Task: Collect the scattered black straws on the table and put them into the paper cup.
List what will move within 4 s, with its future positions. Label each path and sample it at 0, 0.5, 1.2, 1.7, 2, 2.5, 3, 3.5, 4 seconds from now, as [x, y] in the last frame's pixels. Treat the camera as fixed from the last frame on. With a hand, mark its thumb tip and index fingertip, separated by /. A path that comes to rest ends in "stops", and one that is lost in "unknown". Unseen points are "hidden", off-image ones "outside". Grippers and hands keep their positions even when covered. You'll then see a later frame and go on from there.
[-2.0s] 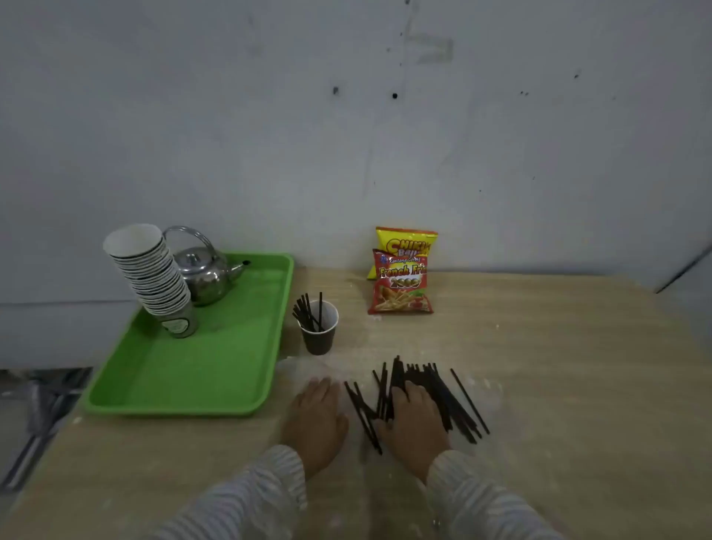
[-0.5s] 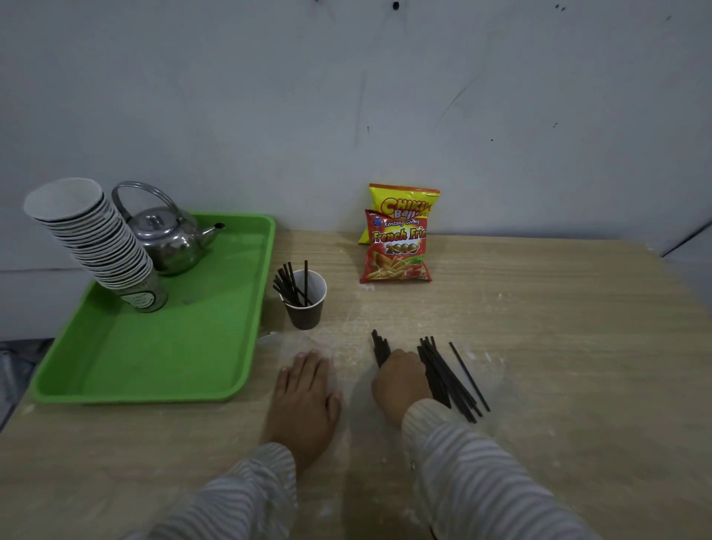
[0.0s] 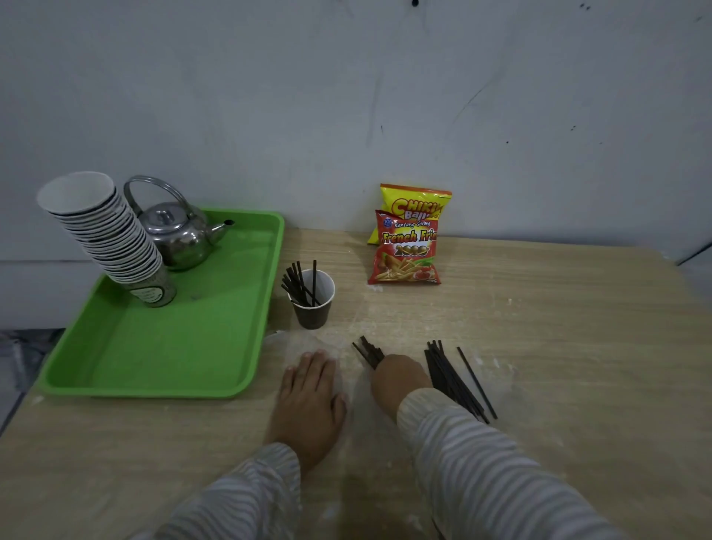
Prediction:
bunch of black straws: [376, 359] [405, 365] [366, 228] [336, 246] [319, 276] [303, 281] hidden hidden hidden
left hand: [339, 396]/[329, 368] [339, 395]/[330, 364] [322, 303]/[293, 264] [314, 300]/[301, 259] [314, 300]/[299, 259] [313, 296]/[299, 253] [307, 301]/[284, 261] [382, 362]/[381, 320] [390, 394]/[378, 359]
right hand: [386, 372]/[386, 380] [394, 356]/[388, 362] [353, 200]/[350, 227] [312, 232]/[313, 239] [309, 240]/[313, 256] [310, 252]/[303, 257] [344, 236]/[329, 239] [401, 322]/[394, 314] [449, 380]/[470, 362]

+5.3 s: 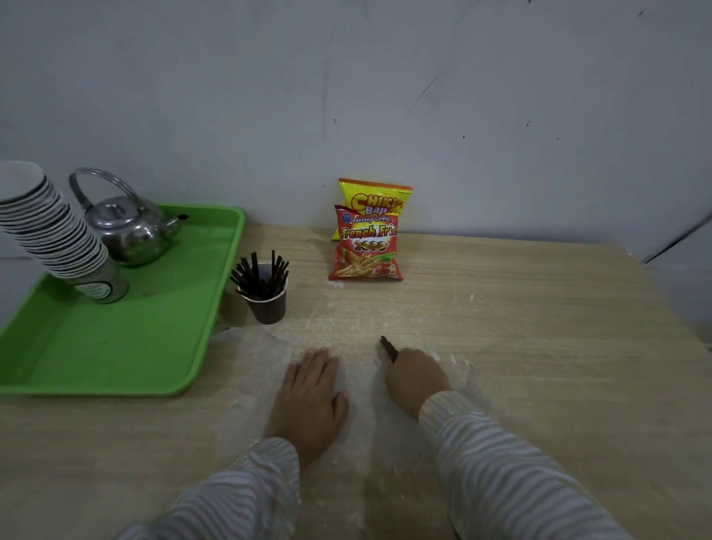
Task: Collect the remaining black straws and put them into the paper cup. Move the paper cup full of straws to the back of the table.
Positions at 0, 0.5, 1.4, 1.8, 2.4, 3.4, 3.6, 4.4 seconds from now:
bunch of black straws: [397, 360] [404, 366] [298, 265] [290, 244] [254, 270] hidden hidden hidden
dark paper cup with straws: [266, 298] [266, 298] [263, 299] [264, 299] [264, 300] [265, 299] [262, 299] [259, 258]
left hand: [343, 389]/[333, 353] [342, 389]/[333, 352] [240, 283]/[251, 257] [248, 282]/[258, 259] [246, 282]/[259, 261] [245, 282]/[255, 258] [245, 284]/[256, 259] [244, 248]/[253, 236]
right hand: [402, 363]/[400, 370] [393, 354]/[392, 354] [294, 235]/[279, 257] [275, 222]/[269, 245] [271, 229]/[254, 246] [279, 245]/[285, 229] [296, 280]/[306, 267] [271, 248]/[261, 240]

